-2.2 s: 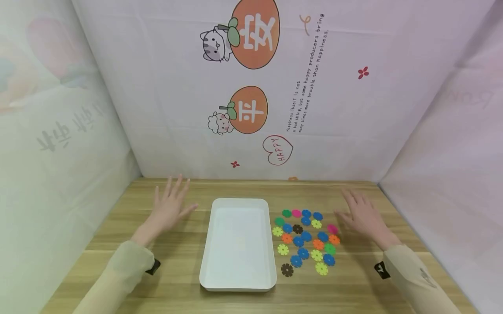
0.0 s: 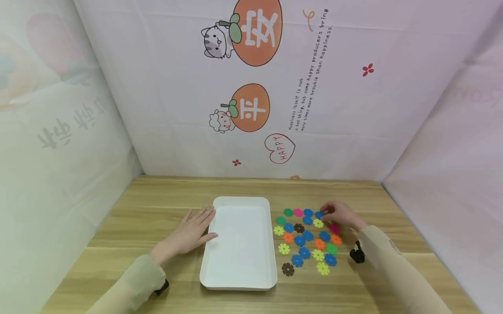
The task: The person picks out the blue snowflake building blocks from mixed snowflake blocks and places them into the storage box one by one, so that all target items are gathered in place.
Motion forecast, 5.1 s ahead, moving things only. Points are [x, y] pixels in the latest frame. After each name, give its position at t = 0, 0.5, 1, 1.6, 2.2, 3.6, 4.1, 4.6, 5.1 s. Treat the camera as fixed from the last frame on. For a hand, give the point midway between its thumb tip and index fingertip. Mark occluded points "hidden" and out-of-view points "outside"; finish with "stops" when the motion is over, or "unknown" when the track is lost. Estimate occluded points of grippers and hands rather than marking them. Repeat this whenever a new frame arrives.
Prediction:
blue snowflake block: [319, 215] [319, 215] [319, 215] [322, 215] [322, 214] [261, 236] [238, 254] [228, 265] [222, 268]
right hand: [326, 216] [326, 216] [326, 216] [329, 214] [329, 212] [270, 234] [246, 251] [236, 261] [230, 265]

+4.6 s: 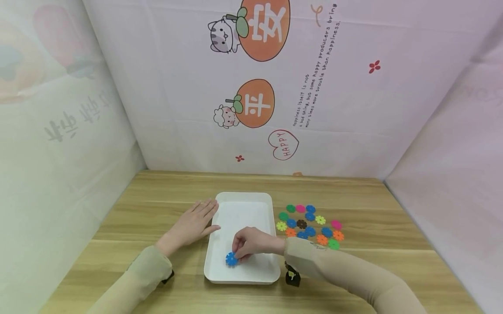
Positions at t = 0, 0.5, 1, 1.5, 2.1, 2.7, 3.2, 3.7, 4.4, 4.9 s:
right hand: [240, 255] [234, 259] [234, 259] [240, 251] [280, 217] [308, 201] [318, 204] [318, 208] stops

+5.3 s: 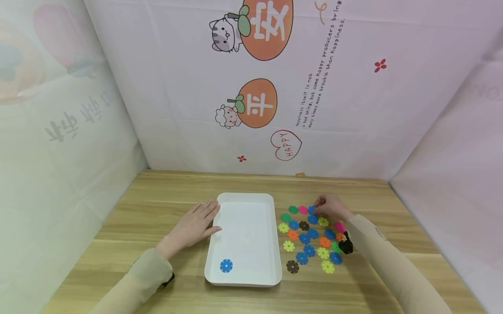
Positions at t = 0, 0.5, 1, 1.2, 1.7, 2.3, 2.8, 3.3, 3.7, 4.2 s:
blue snowflake block: [312, 209] [303, 207] [283, 214] [273, 218] [245, 239] [233, 250] [229, 252] stops
right hand: [319, 210] [311, 206] [292, 212] [282, 215] [253, 236] [241, 245] [237, 248] [237, 249] [237, 248] [255, 235]

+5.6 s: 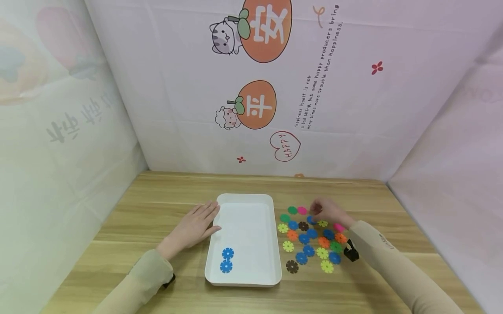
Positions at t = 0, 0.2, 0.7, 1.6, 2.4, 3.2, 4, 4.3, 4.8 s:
blue snowflake block: [311, 220] [311, 220] [311, 219] [311, 217] [310, 216] [297, 213] [260, 225] [247, 232] [236, 238]
right hand: [316, 217] [316, 220] [316, 222] [316, 219] [315, 217] [303, 211] [268, 222] [255, 229] [242, 234]

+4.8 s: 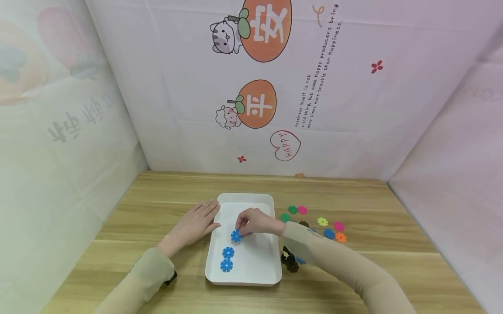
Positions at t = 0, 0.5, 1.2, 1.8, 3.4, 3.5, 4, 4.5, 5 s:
right hand: [243, 233] [238, 234] [236, 236] [238, 231] [316, 223] [321, 225] [335, 231] stops

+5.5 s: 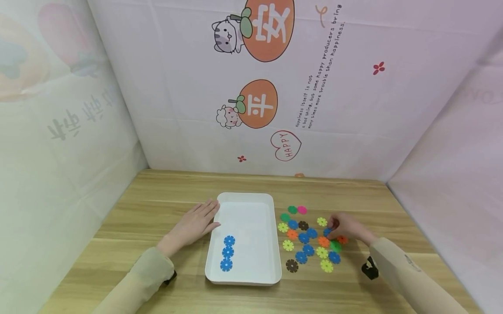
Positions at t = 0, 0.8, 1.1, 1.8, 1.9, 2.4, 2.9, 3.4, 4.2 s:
blue snowflake block: [328, 232] [314, 224] [299, 216] [255, 219] [252, 220] [237, 226] [234, 229] stops
right hand: [335, 234] [321, 221] [306, 213] [263, 216] [259, 218] [243, 223] [239, 224] [237, 225] [241, 222]

